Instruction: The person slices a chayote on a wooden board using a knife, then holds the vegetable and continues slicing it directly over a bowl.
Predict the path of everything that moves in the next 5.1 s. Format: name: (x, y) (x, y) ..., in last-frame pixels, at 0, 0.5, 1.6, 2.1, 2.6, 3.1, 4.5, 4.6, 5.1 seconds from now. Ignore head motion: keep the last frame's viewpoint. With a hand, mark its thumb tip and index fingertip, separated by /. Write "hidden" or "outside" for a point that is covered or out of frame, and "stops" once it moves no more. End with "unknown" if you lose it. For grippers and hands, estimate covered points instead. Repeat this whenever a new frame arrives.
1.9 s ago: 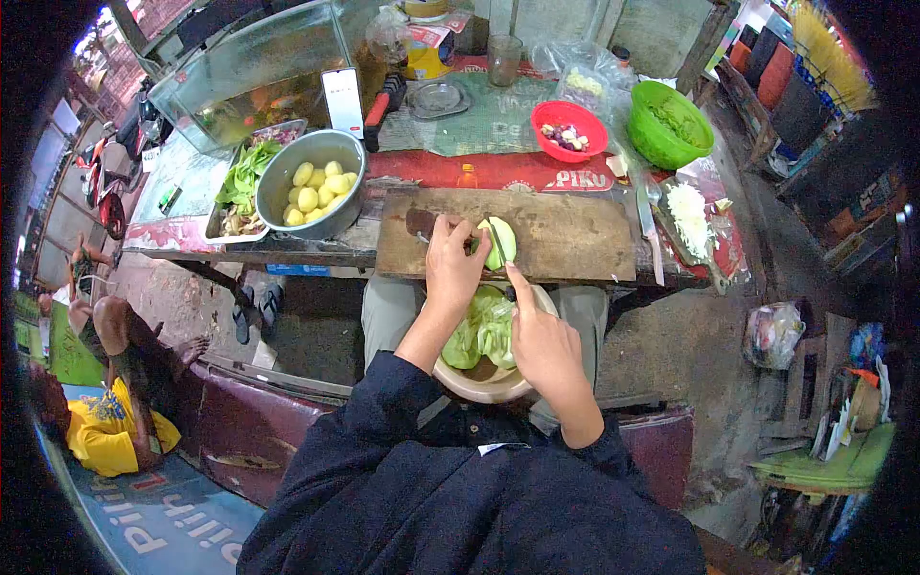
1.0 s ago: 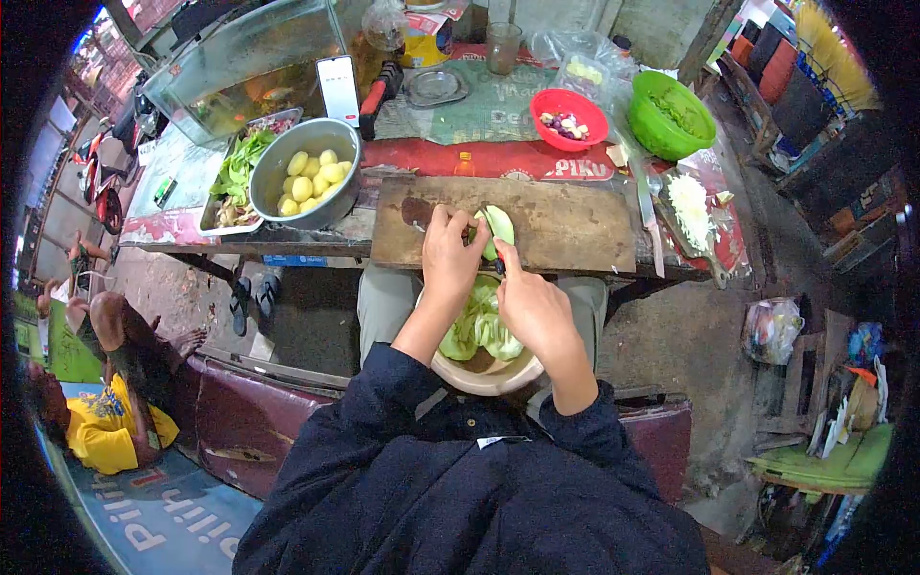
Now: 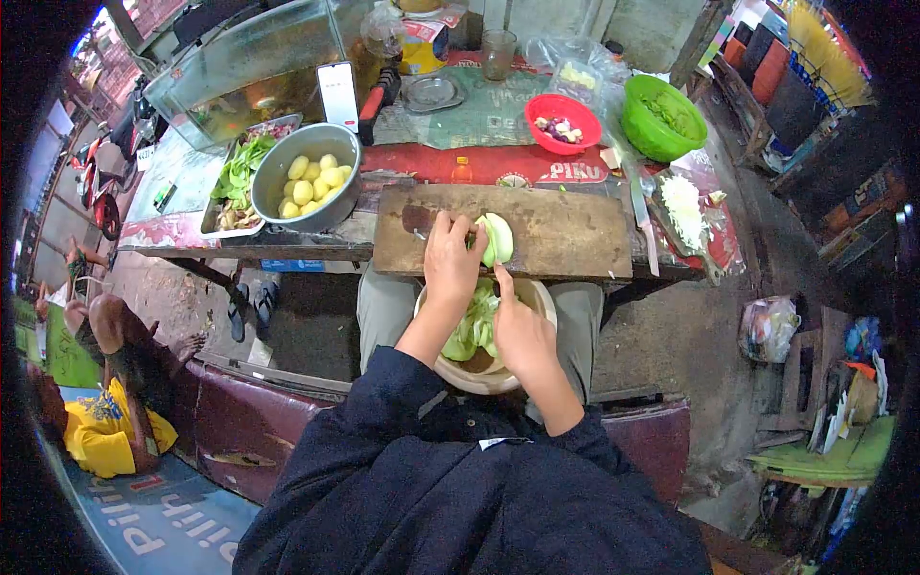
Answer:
red-handled knife: (497, 259) (528, 300) (581, 249) (581, 249) (581, 249) (584, 249) (496, 277) (495, 276) (493, 267)
right hand: (504, 315)/(504, 262) (524, 317)/(527, 275) unknown

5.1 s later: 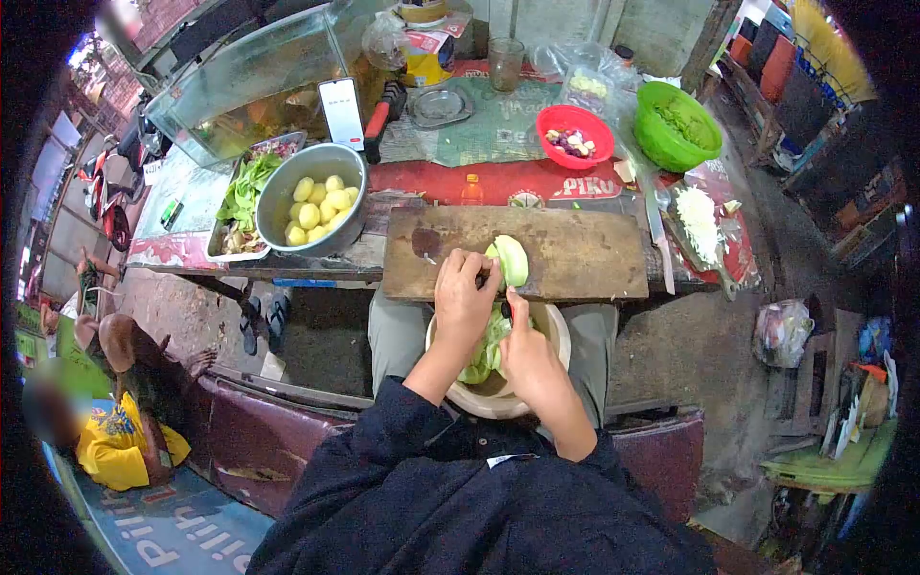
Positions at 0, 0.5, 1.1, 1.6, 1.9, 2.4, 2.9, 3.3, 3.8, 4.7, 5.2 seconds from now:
red-handled knife: (506, 293) (519, 318) (516, 309) (508, 308) (505, 297) (517, 289) (524, 300) (526, 299) (535, 300) (515, 306) (513, 296)
left hand: (496, 268)/(487, 269) (491, 265)/(486, 263) (490, 263)/(482, 267) (491, 264)/(482, 267) (491, 266)/(481, 270) (493, 268)/(487, 261) (495, 270)/(502, 249) (492, 273)/(498, 249) (498, 272)/(492, 258) (494, 268)/(486, 268) (492, 267)/(485, 269)
right hand: (505, 339)/(517, 288) (522, 352)/(527, 311) (521, 360)/(532, 307) (504, 349)/(521, 301) (497, 342)/(513, 293) (518, 340)/(526, 288) (527, 323)/(529, 283) (531, 341)/(535, 290) (539, 337)/(546, 288) (522, 349)/(525, 303) (514, 336)/(518, 287)

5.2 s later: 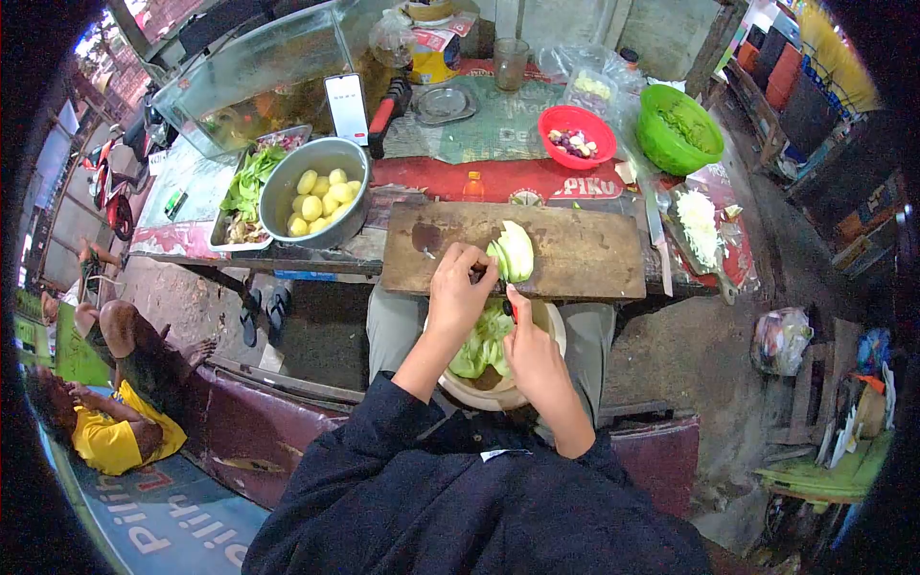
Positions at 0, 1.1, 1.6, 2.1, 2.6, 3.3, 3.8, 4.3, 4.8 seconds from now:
right hand: (510, 332)/(515, 283) (518, 355)/(522, 307) (504, 340)/(516, 292) (520, 342)/(523, 296) (518, 350)/(524, 299) (509, 342)/(517, 297) (519, 345)/(523, 298) (523, 345)/(531, 296) (516, 355)/(521, 305)

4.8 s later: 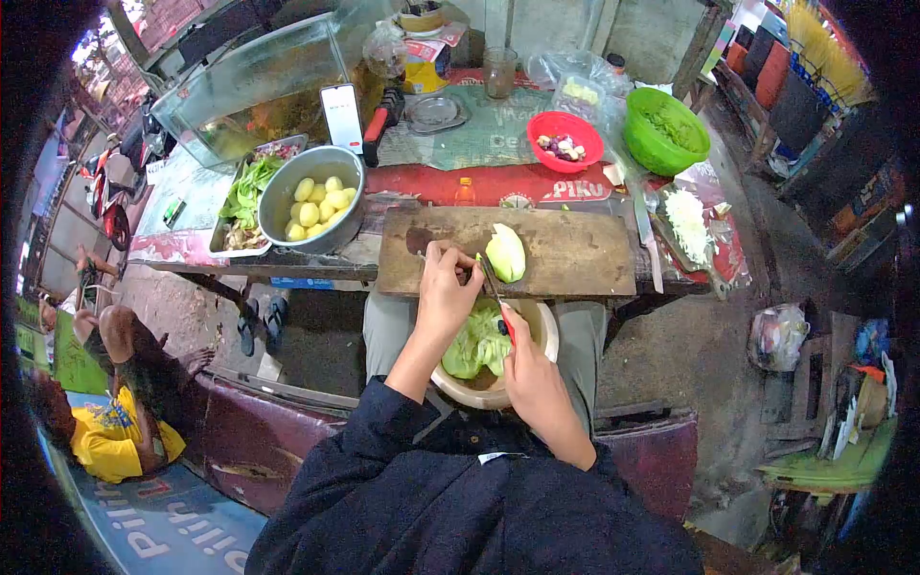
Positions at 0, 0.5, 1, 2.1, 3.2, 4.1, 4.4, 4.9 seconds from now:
red-handled knife: (500, 308) (500, 308) (498, 306) (502, 340) (484, 313) (493, 311) (482, 317) (477, 311)
pale green chayote piece: (479, 266) (479, 265) (478, 266) (464, 272) stops
left hand: (475, 266)/(467, 264) (476, 268)/(468, 264) (476, 268)/(467, 266) (461, 275)/(458, 267) stops
right hand: (509, 352)/(513, 303) (509, 354)/(512, 304) (503, 347)/(509, 299) (515, 368)/(506, 329) (490, 351)/(494, 305) (503, 350)/(505, 307) (491, 358)/(492, 310) (485, 348)/(488, 302)

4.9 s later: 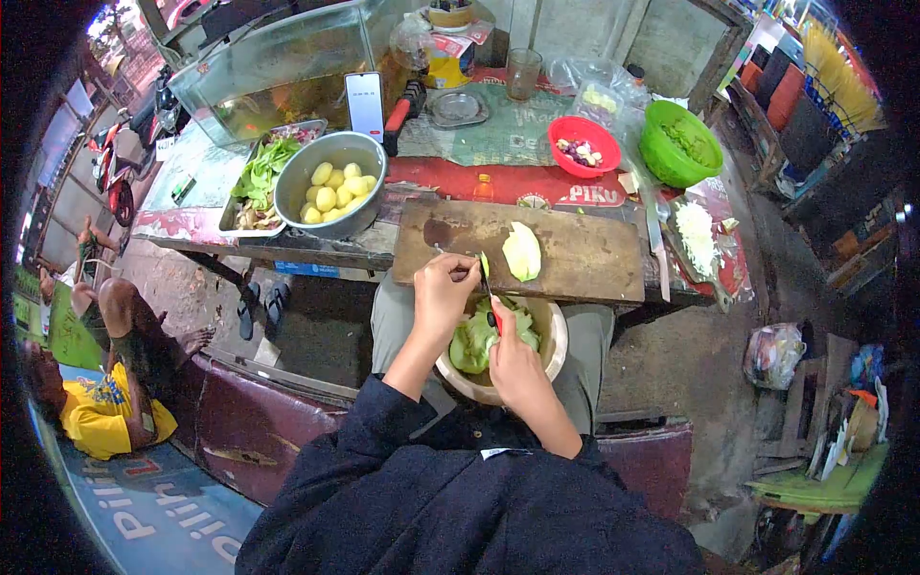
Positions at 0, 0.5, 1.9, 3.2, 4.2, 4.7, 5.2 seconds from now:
red-handled knife: (492, 306) (544, 362) (569, 357) (568, 338) (531, 315) (519, 312) (504, 304)
pale green chayote piece: (482, 266) (490, 286) (514, 272) (495, 273) (487, 269) stops
left hand: (476, 266)/(474, 262) (490, 268)/(492, 261) (520, 296)/(507, 248) (485, 281)/(487, 266) (472, 278)/(469, 262) (478, 260)/(473, 244) (480, 262)/(478, 253)
right hand: (497, 344)/(503, 298) (564, 390)/(547, 355) (590, 395)/(573, 358) (587, 374)/(577, 336) (535, 342)/(536, 304) (524, 346)/(527, 308) (512, 341)/(512, 298)

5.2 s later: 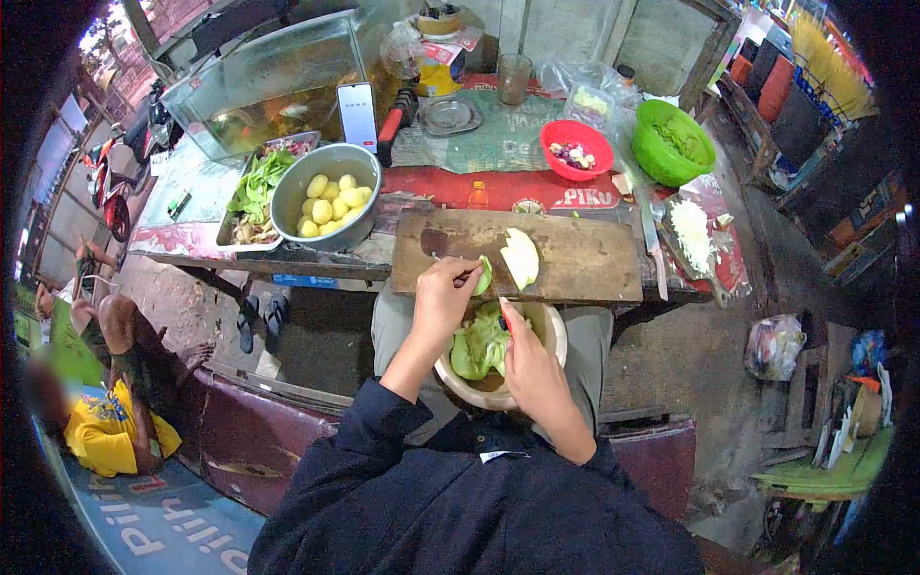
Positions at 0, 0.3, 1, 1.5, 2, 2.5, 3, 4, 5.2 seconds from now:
red-handled knife: (503, 310) (503, 309) (510, 312) (490, 293) (491, 297) (494, 312) (496, 323) (504, 324) (491, 334)
left hand: (478, 269)/(476, 261) (479, 272)/(477, 263) (480, 271)/(476, 267) (479, 271)/(475, 269) (480, 276)/(477, 271) (478, 276)/(473, 274) (476, 275)/(472, 274) (472, 280)/(469, 274) (471, 285)/(463, 286)
right hand: (512, 347)/(510, 304) (507, 345)/(510, 298) (512, 340)/(516, 305) (496, 329)/(499, 292) (502, 341)/(503, 298) (504, 358)/(505, 306) (502, 360)/(505, 316) (504, 363)/(512, 320) (499, 377)/(503, 331)

